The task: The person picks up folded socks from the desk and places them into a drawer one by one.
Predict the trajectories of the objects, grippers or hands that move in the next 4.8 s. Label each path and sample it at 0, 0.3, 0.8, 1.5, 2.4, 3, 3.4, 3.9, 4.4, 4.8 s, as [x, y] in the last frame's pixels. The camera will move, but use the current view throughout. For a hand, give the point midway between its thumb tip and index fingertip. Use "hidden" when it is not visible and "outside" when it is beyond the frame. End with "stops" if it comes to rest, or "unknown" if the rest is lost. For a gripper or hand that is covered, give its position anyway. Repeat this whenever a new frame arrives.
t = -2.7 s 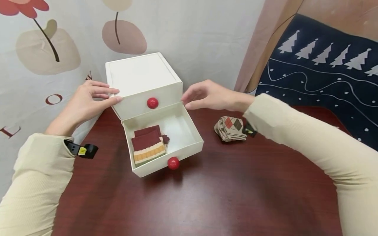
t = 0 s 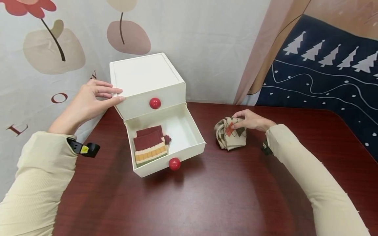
beige argyle folded socks: [231, 134] [230, 133] [228, 116] [184, 115] [180, 128] [180, 130] stops
right hand: [227, 127] [225, 125] [223, 106] [175, 104] [171, 118] [171, 122] [171, 124] [168, 124] [165, 122] [165, 120]

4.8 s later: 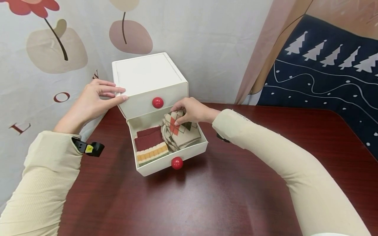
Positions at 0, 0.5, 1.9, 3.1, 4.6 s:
right hand: [167, 119] [168, 118] [178, 104] [186, 139] [173, 168]

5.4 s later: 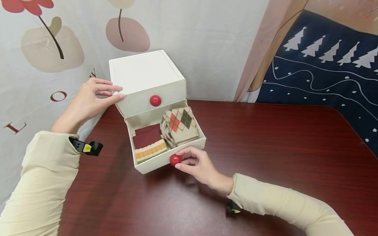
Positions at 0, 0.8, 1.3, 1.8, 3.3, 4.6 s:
white drawer with red knob: [167, 142] [164, 136] [162, 131] [159, 127] [155, 119] [156, 118]
right hand: [170, 162] [168, 150] [163, 142] [160, 134] [155, 119] [164, 122]

